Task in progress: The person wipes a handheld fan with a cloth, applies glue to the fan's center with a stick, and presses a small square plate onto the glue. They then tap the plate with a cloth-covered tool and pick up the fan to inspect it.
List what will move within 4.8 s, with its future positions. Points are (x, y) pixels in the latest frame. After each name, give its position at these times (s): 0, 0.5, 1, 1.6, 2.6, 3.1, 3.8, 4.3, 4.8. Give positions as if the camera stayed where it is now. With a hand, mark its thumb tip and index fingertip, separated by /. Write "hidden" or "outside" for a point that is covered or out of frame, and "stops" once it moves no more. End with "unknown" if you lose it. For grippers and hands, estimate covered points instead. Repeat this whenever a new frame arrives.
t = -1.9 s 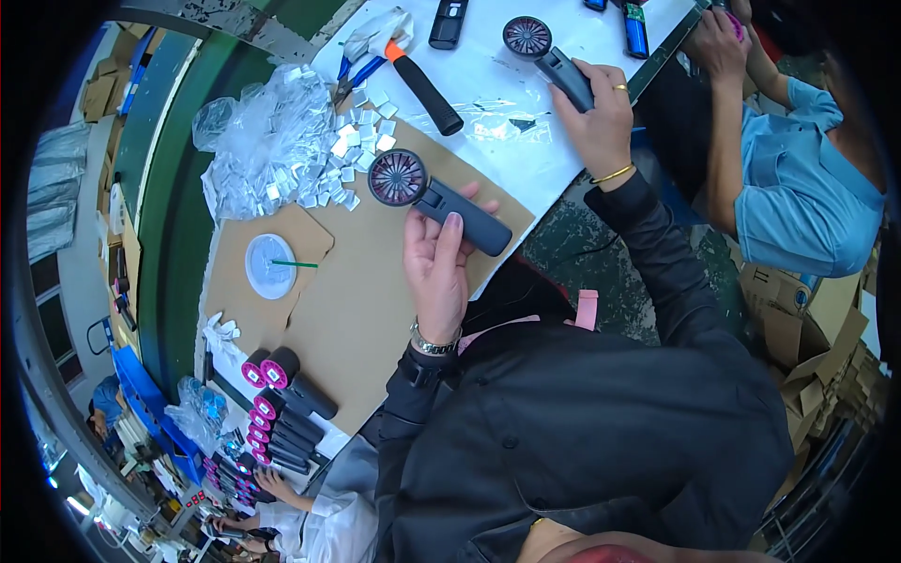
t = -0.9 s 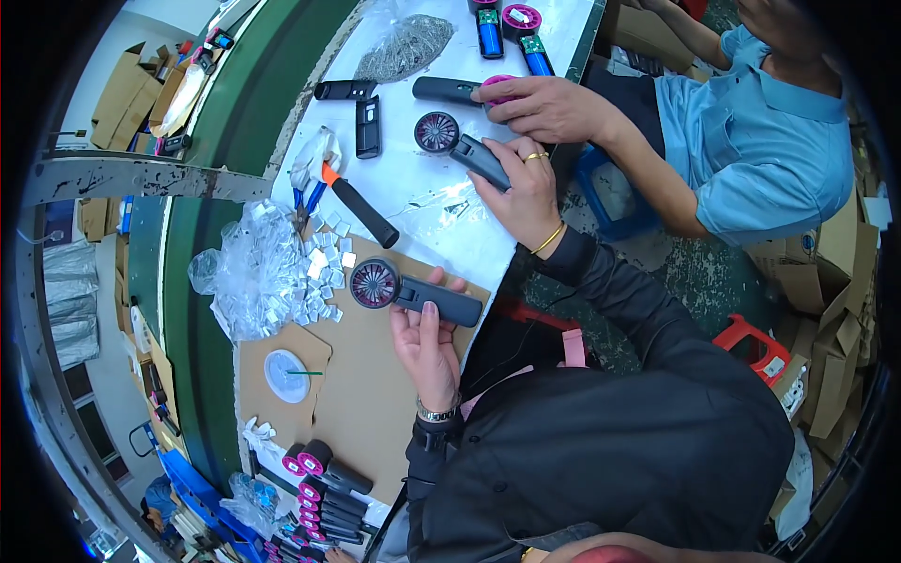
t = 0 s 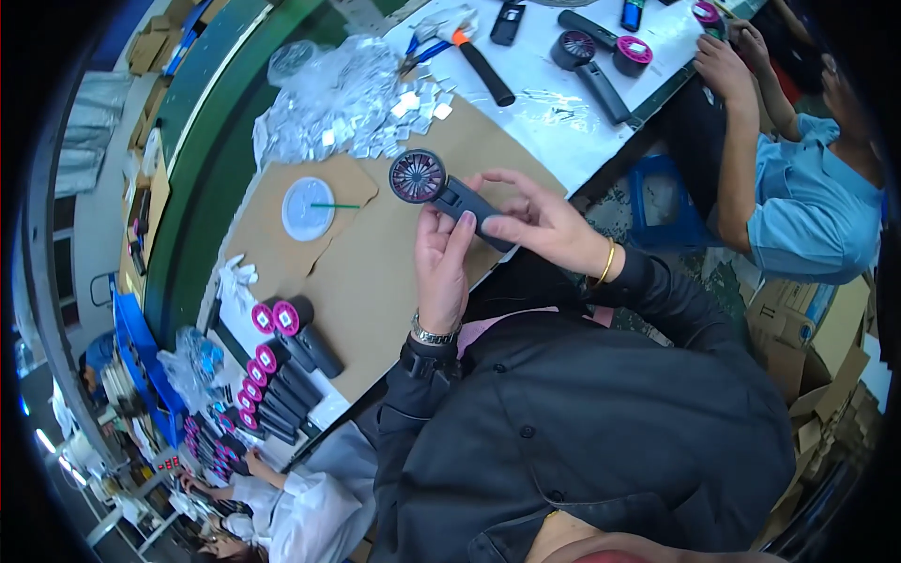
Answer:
dark handheld fan with pink grille: (452, 198) (391, 266) (384, 274) (383, 274) (379, 290) (373, 311) (391, 326) stops
dark handheld fan with pink grille: (607, 38) (607, 38) (607, 38) (601, 35) (393, 269) (382, 281) (364, 288) stops
thin green glue stick: (335, 205) (335, 205) (335, 205) (335, 205) (335, 205) (335, 205) (335, 205) (332, 184) (334, 184)
left hand: (460, 212)/(449, 185) (368, 265)/(359, 248) (364, 268)/(337, 244) (403, 277)/(319, 260) (371, 282)/(335, 258) (378, 276)/(339, 249) (384, 273)/(370, 262) stops
right hand: (495, 218)/(486, 190) (444, 273)/(419, 255) (434, 305)/(419, 288) (605, 51)/(621, 33) (412, 243)/(368, 251) (418, 289)/(383, 242) (366, 204)/(355, 190) (344, 175)/(351, 164) (345, 175)/(358, 166)

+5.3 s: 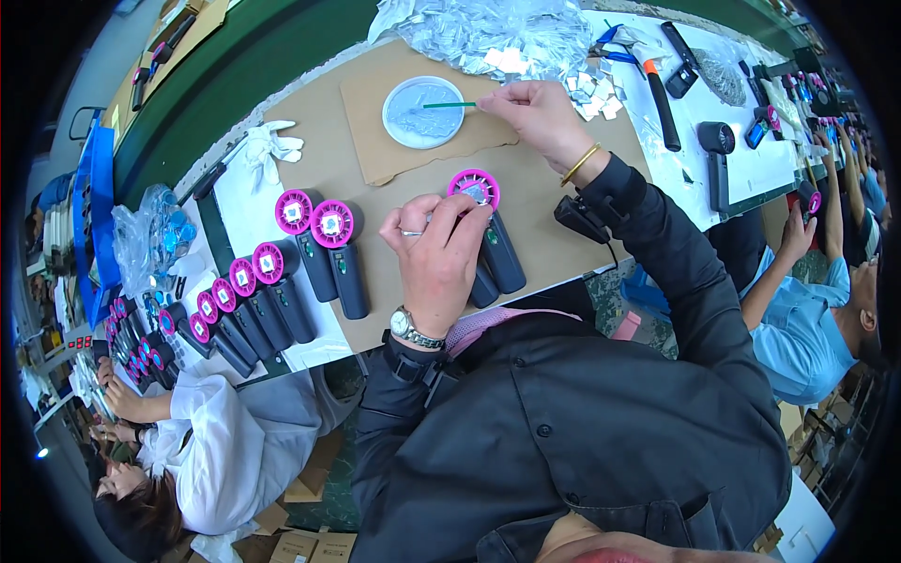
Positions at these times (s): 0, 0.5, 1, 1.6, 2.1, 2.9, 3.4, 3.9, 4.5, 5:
thin green glue stick: (459, 104) (477, 99) (475, 95) (479, 102) (458, 83) (523, 134) (512, 208) (507, 212) (522, 220) (521, 215)
right hand: (480, 103)/(484, 106) (503, 101)/(501, 104) (507, 96)/(498, 100) (495, 103)/(503, 105) (496, 93)/(491, 97) (575, 154)/(567, 140) (566, 233)/(544, 220) (565, 237)/(535, 224) (574, 235)/(556, 224) (572, 231)/(556, 221)

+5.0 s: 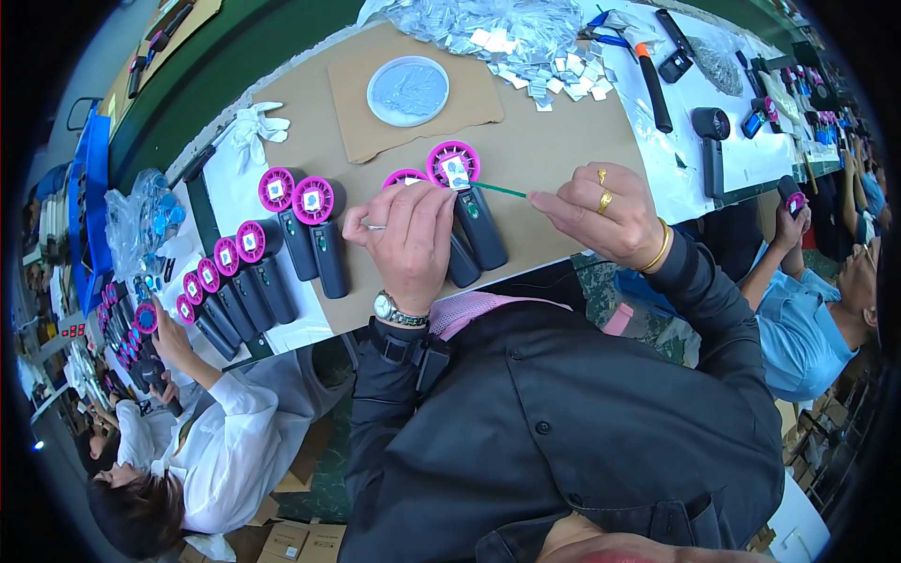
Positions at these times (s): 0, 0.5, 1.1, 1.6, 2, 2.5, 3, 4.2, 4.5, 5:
dark handheld fan with pink grille: (460, 262) (460, 262) (460, 262) (460, 262) (434, 228) (433, 225) (425, 217) stops
thin green glue stick: (504, 190) (514, 185) (472, 83) (468, 73) (457, 69) (447, 81) (441, 74) (474, 77) (469, 152) (441, 188)
left hand: (448, 200)/(445, 190) (448, 202)/(446, 191) (416, 208)/(389, 181) (428, 198)/(406, 168) (415, 210)/(414, 187) (423, 217)/(421, 198) (412, 219)/(417, 192) (414, 224)/(416, 199) stops
right hand: (558, 210)/(540, 197) (553, 199)/(546, 186) (499, 85)/(504, 78) (483, 75)/(491, 72) (474, 69)/(479, 63) (465, 78)/(471, 75) (471, 68)/(466, 75) (527, 75)/(505, 79) (517, 149)/(509, 144) (504, 213)/(475, 197)

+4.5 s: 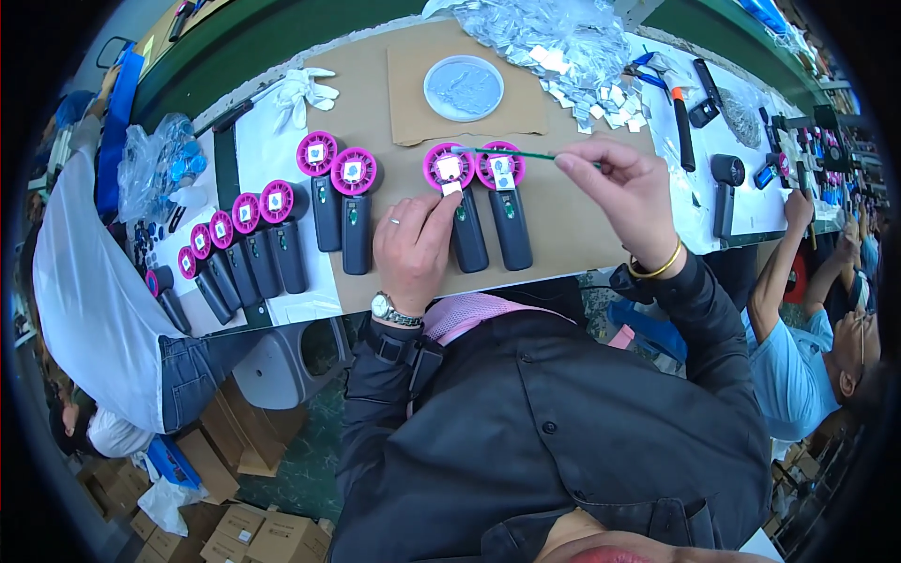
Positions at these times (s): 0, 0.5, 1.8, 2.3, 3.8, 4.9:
thin green glue stick: (518, 153) (485, 182) (505, 186) (510, 191) (530, 100) (507, 105)
right hand: (563, 159)/(555, 154) (539, 217)/(518, 196) (545, 197)/(538, 187) (550, 200)/(543, 188) (555, 122)/(553, 104) (599, 122)/(604, 112)

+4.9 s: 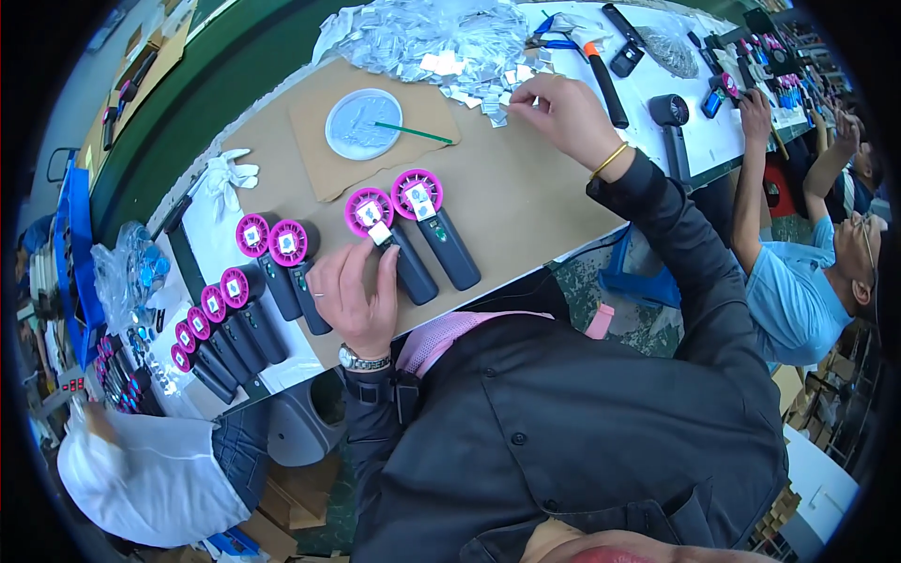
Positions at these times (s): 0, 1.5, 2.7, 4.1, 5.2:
left hand: (390, 249)/(368, 238) (447, 227)/(397, 171) (445, 228)/(406, 175) (445, 227)/(405, 177) (399, 237)/(340, 196)
right hand: (516, 108)/(518, 96) (436, 191)/(430, 181) (433, 192)/(438, 179) (431, 172)/(434, 149) (438, 151)/(434, 133)

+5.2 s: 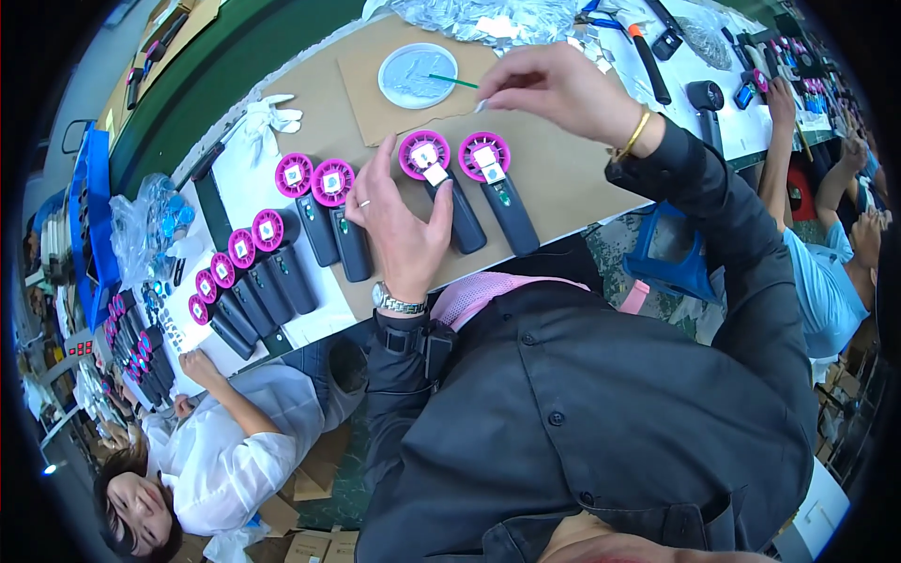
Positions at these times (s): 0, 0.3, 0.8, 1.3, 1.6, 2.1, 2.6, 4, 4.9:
cloth-covered hammer with orange and black handle: (643, 51) (643, 51) (643, 51) (643, 51) (643, 51) (643, 51) (643, 51) (608, 166) (631, 151)
small square metal plate: (480, 106) (425, 149) (424, 154) stops
left hand: (446, 188)/(391, 140) (448, 184)/(394, 139) (440, 185)/(397, 140) (439, 186)/(400, 139) (439, 190)/(403, 144) (436, 192)/(403, 142) (484, 197)/(459, 132) (517, 183)/(471, 108) (518, 179)/(469, 107)
right hand: (495, 104)/(490, 88) (431, 136)/(430, 125) (428, 144)/(427, 138) (430, 146)/(438, 133) (431, 153)/(443, 136) (452, 115)/(463, 99) (533, 134)/(538, 126) (643, 195)/(616, 157) (654, 182)/(620, 148)

